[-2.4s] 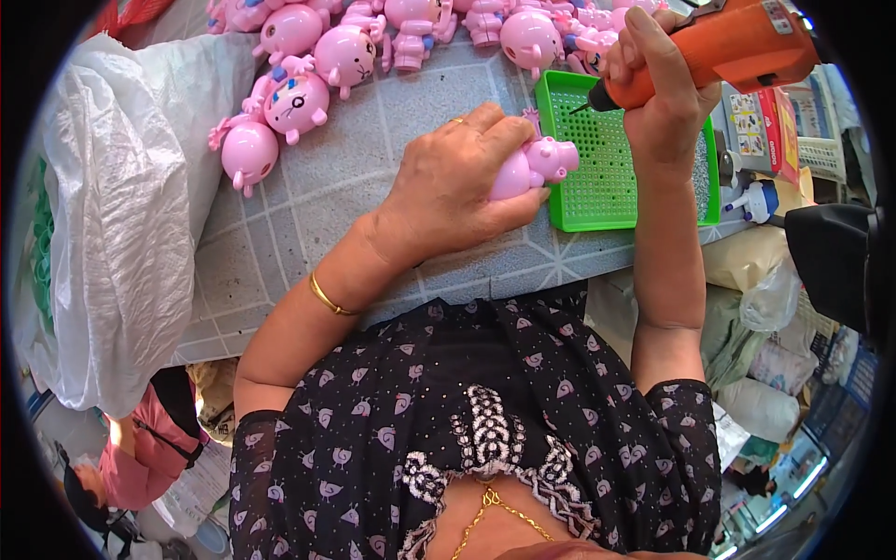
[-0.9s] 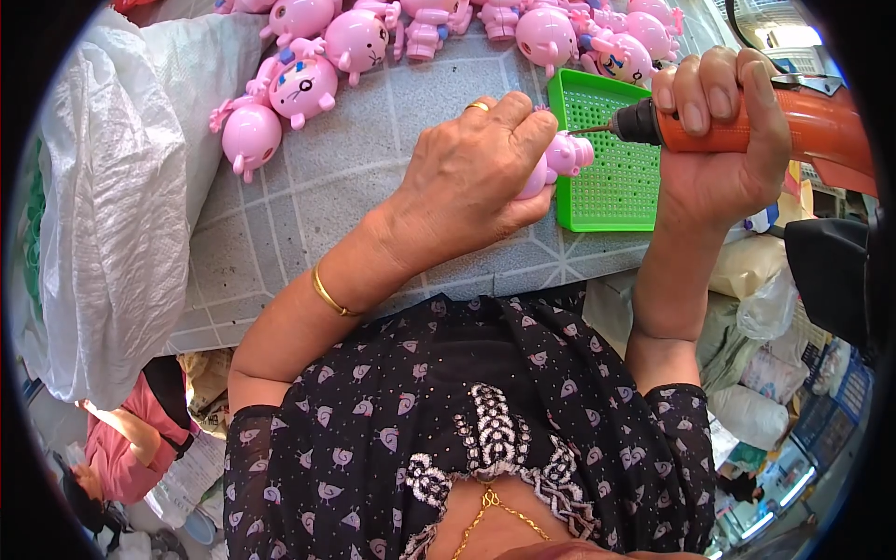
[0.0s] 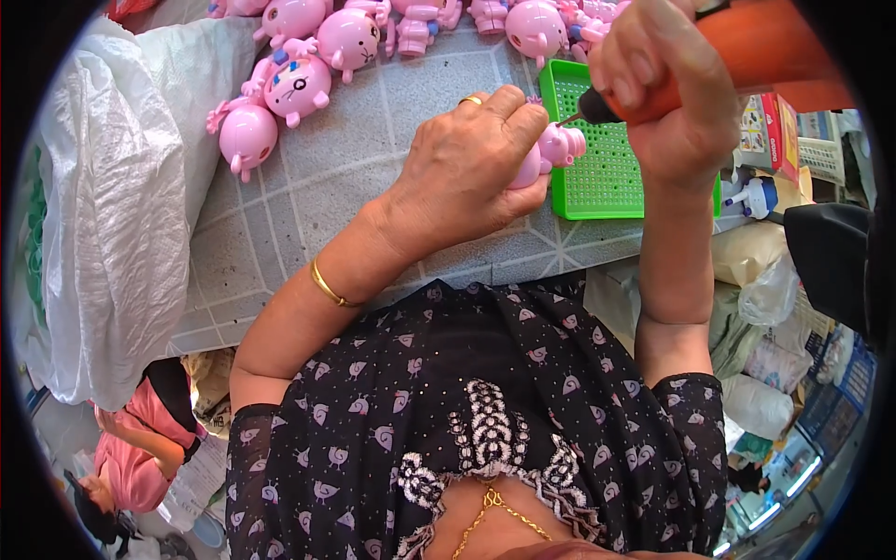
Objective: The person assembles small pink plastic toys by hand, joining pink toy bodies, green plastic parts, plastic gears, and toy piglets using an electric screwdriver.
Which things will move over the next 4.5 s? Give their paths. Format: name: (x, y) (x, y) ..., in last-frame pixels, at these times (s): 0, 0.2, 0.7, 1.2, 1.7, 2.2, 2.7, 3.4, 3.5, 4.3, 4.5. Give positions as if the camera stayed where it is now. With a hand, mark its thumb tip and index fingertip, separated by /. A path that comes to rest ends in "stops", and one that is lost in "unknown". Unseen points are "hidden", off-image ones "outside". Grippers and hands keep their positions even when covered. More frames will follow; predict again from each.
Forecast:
pink plastic toy figure: (540, 154) (535, 149) (538, 155) (536, 156) (533, 157) (530, 156) (532, 141) (534, 139) (535, 140) (540, 137) (545, 134)
orange electric screwdriver: (714, 67) (722, 73) (725, 84) (717, 82) (720, 96) (720, 86) (779, 153) (750, 142) (748, 140) (742, 164) (750, 168)
left hand: (539, 173)/(540, 125) (542, 179)/(529, 124) (537, 186)/(530, 128) (541, 185)/(533, 125) (535, 187)/(534, 126) (529, 180)/(530, 123) (519, 164)/(524, 111) (520, 165)/(524, 114) (519, 165)/(524, 114) stops
right hand: outside/(667, 41) outside/(697, 33) (675, 49)/(678, 55) (668, 48)/(671, 64) (663, 64)/(672, 79) (659, 57)/(667, 77) (795, 120)/(774, 125) (770, 107)/(746, 112) (766, 106)/(742, 118) (726, 123)/(711, 158) (738, 117)/(713, 140)

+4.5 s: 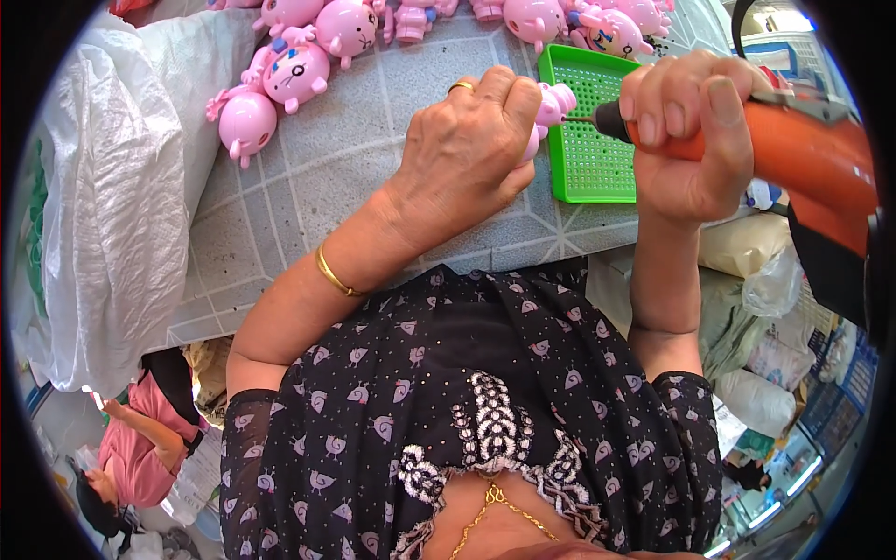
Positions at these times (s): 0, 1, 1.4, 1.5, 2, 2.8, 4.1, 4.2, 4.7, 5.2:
pink plastic toy figure: (542, 116) (498, 150) (510, 146) (513, 140) (528, 135) (524, 137) stops
orange electric screwdriver: (749, 141) (713, 75) (713, 78) (713, 75) (761, 122) (749, 121) (758, 100) (755, 98) (765, 105) (763, 100)
left hand: (520, 151)/(526, 100) (501, 190)/(498, 98) (504, 188)/(511, 110) (509, 181)/(513, 105) (531, 174)/(527, 101) (526, 167)/(526, 103) (528, 176)/(525, 99) (519, 176)/(524, 99) (518, 177)/(544, 100) (525, 177)/(557, 115)
right hand: (733, 89)/(710, 114) (666, 39)/(671, 47) (657, 47)/(664, 66) (659, 45)/(664, 65) (784, 94)/(757, 90) (764, 93)/(735, 84) (677, 27)/(697, 63) (679, 29)/(696, 62) (696, 33)/(710, 61) (685, 27)/(705, 61)

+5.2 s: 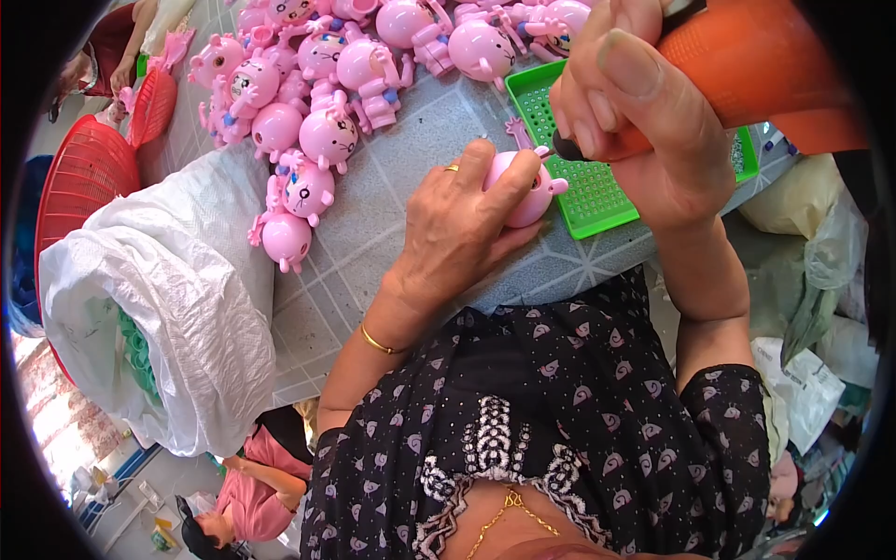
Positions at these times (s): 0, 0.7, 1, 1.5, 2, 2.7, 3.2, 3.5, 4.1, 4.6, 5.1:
orange electric screwdriver: (717, 81) (733, 109) (711, 142) (671, 169) (646, 181) (709, 143) (706, 125) (691, 118) (695, 123) (711, 134) (699, 156)
left hand: (535, 220)/(537, 156) (551, 216)/(514, 154) (526, 191)/(506, 171) (512, 188)/(495, 180) (512, 188)/(496, 183) (543, 228)/(500, 144) (542, 225)/(511, 148) (541, 227)/(510, 150) (540, 227)/(512, 152) (538, 228)/(516, 154) (539, 217)/(516, 154)
right hand: (562, 48)/(625, 62) (728, 63)/(679, 48) (770, 106)/(694, 62) (752, 141)/(667, 89) (709, 156)/(634, 99) (751, 115)/(697, 72) (702, 74)/(678, 85) (686, 70)/(666, 83) (703, 76)/(670, 71) (728, 84)/(686, 65) (766, 127)/(701, 76)

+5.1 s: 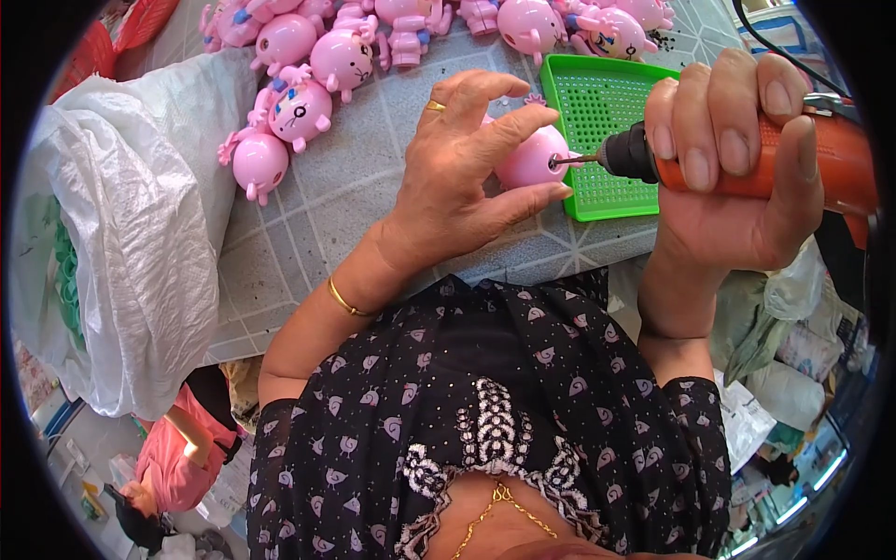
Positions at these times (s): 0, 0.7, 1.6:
left hand: (550, 191)/(553, 122) (547, 182)/(552, 159) (532, 175)/(506, 164)

